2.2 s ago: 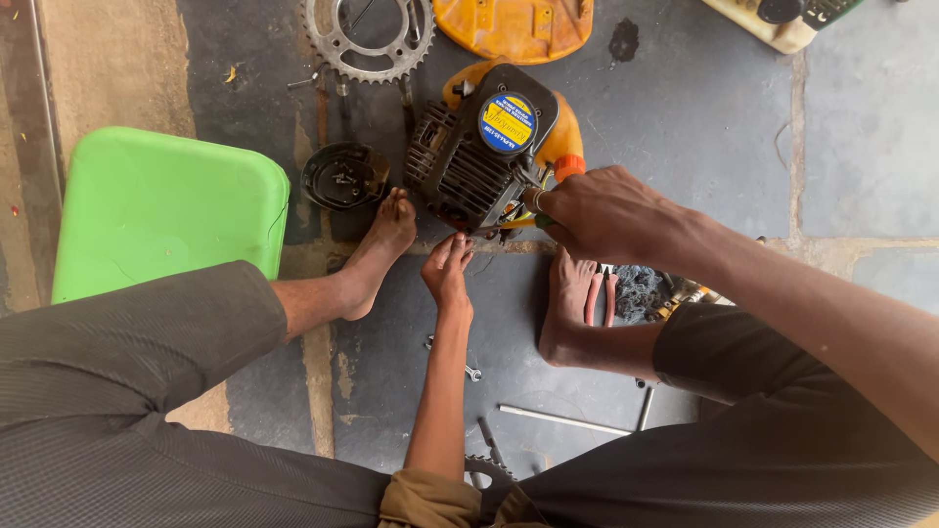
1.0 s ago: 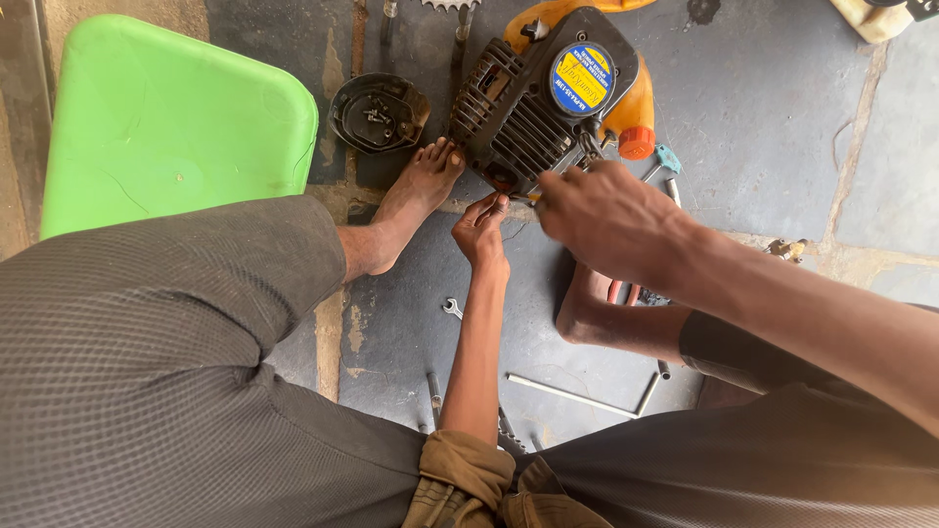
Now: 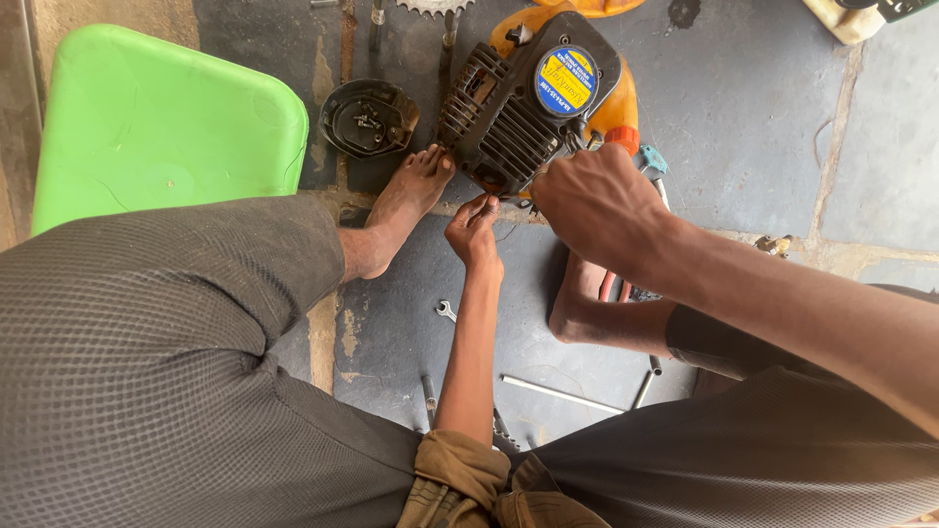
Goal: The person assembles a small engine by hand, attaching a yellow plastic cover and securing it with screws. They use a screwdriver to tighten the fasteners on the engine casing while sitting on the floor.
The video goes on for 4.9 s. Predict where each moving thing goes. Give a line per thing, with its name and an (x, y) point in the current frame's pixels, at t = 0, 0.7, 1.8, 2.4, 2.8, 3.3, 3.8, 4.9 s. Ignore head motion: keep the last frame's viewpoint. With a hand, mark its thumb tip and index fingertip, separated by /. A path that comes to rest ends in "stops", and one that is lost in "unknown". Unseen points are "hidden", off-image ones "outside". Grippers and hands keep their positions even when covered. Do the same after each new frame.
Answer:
screwdriver with green handle and yellow shaft: (528, 195) (530, 194) hidden hidden hidden (553, 181) (539, 184) (527, 179)
left hand: (496, 195)/(489, 189) (500, 194)/(494, 188) (560, 199)/(567, 194) (597, 213)/(601, 200) (545, 215)/(533, 185) (518, 195)/(514, 175) (501, 188)/(495, 165) (493, 183)/(493, 162)
right hand: (570, 197)/(580, 200) (585, 178)/(543, 173) (626, 201)/(625, 198) (621, 199)/(629, 200) (620, 210)/(621, 212) (578, 190)/(583, 187) (559, 198)/(564, 192) (570, 202)/(574, 190)

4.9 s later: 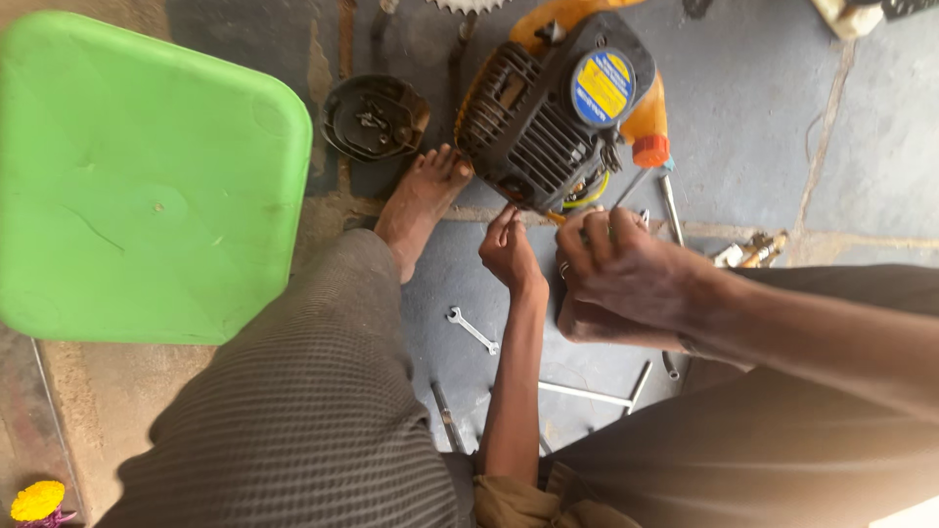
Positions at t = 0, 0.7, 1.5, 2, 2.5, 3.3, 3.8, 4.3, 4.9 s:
screwdriver with green handle and yellow shaft: (559, 220) (568, 231) (572, 234) (587, 227) (585, 217) (594, 222) (598, 229) (606, 225) (608, 238)
left hand: (513, 214)/(511, 189) (526, 218)/(521, 194) (537, 226)/(527, 197) (536, 218)/(527, 196) (534, 216)/(532, 193) (495, 185)/(521, 157) (493, 185)/(510, 161) (500, 175)/(515, 154) (492, 184)/(518, 158)
right hand: (605, 247)/(609, 234) (611, 250)/(612, 231) (613, 236)/(626, 226) (606, 243)/(624, 234) (629, 232)/(639, 220) (630, 254)/(638, 237) (613, 244)/(620, 241) (633, 269)/(637, 255) (634, 265)/(633, 244)

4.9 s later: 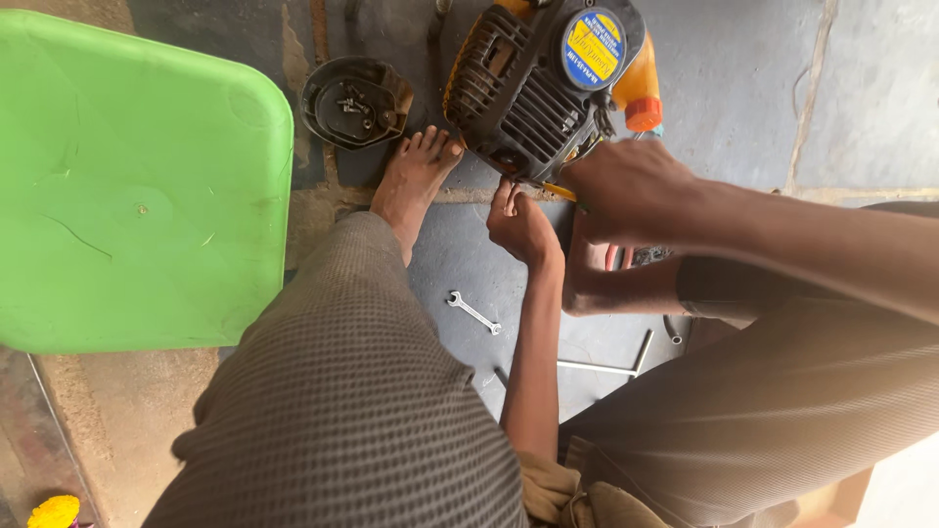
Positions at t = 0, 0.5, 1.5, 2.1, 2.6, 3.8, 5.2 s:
screwdriver with green handle and yellow shaft: (565, 194) (562, 178) (564, 179) (564, 196) (568, 183) (589, 186) (592, 184)
left hand: (449, 151)/(473, 122) (460, 143)/(469, 117) (453, 148)/(475, 116) (533, 167)/(503, 140) (437, 172)/(472, 127) (436, 169)/(471, 124) (444, 164)/(442, 114)
right hand: (593, 219)/(590, 197) (587, 205)/(605, 195) (599, 212)/(608, 197) (591, 233)/(583, 197) (555, 192)/(555, 174) (625, 215)/(634, 205) (626, 209)/(642, 217)

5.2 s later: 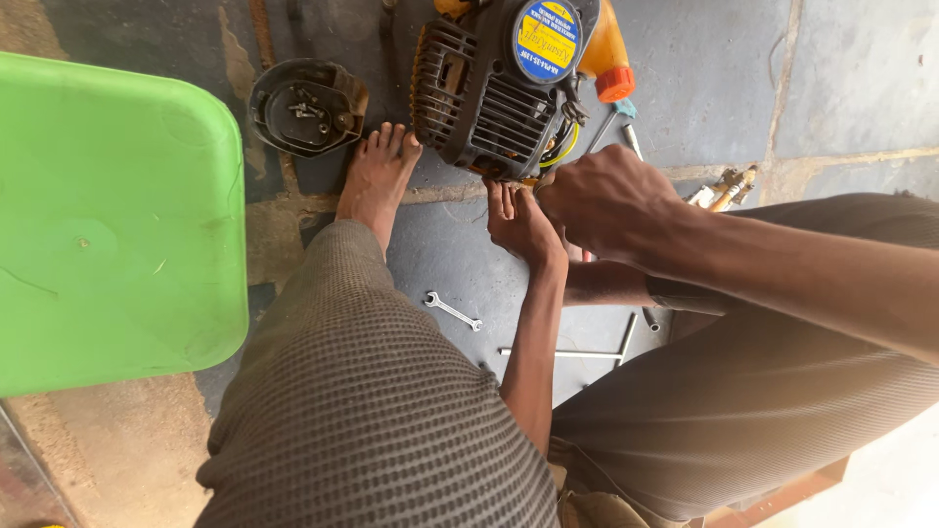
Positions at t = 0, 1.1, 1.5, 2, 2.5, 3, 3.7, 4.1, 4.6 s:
small black engine with yellow fuel tank: (511, 79) (525, 79) (543, 81) (534, 83) stops
screwdriver with green handle and yellow shaft: (537, 183) (549, 190) (592, 201) (589, 189) (590, 181) (573, 185) hidden hidden hidden
left hand: (395, 166)/(388, 115) (433, 174)/(415, 162) (480, 169)/(486, 159) (516, 184)/(520, 178) (512, 185)/(520, 177) (506, 191)/(512, 181) (503, 188)/(508, 178) (506, 177)/(508, 176) (508, 166)/(517, 167)
right hand: (572, 206)/(589, 214) (575, 194)/(582, 191) (635, 206)/(637, 217) (635, 202)/(647, 215) (630, 212)/(634, 201) (615, 204)/(612, 198) (602, 201)/(624, 197) (585, 214)/(603, 220) (593, 214)/(608, 224)

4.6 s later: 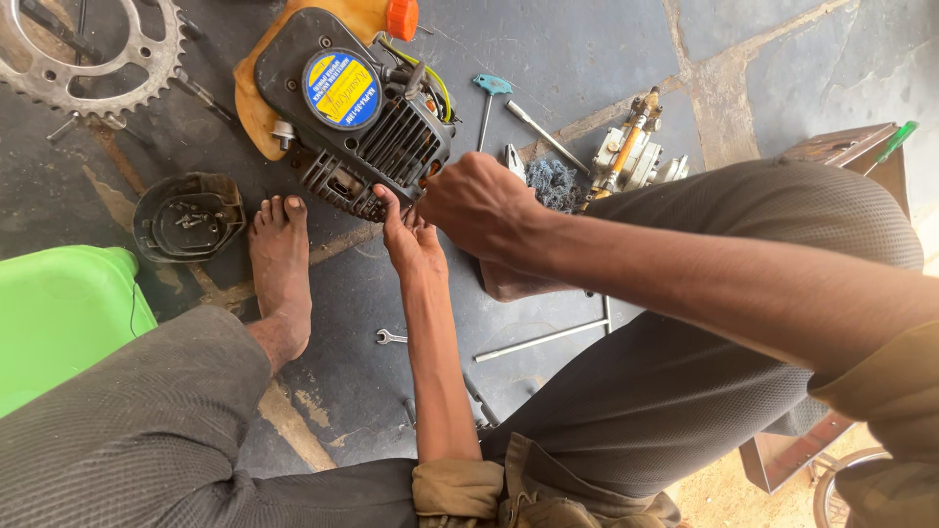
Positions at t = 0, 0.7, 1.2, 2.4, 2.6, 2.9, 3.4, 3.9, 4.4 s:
screwdriver with green handle and yellow shaft: hidden (432, 187) (486, 153) (423, 170) (419, 166) (413, 169) (409, 167) (407, 159) (401, 157)
left hand: (378, 191)/(405, 183) (385, 179)/(285, 185) (426, 177)/(371, 185) (396, 188)/(386, 175) (396, 187)/(388, 173) (393, 187)/(387, 173) (399, 191)/(385, 181) (409, 196)/(386, 177) (406, 199)/(387, 179)
right hand: (461, 209)/(476, 214) (471, 188)/(474, 196) (523, 143)/(516, 150) (467, 159)/(486, 174) (461, 155)/(476, 166) (459, 166)/(466, 167) (450, 171)/(442, 165) (424, 159)/(408, 131) (407, 140)/(413, 115)

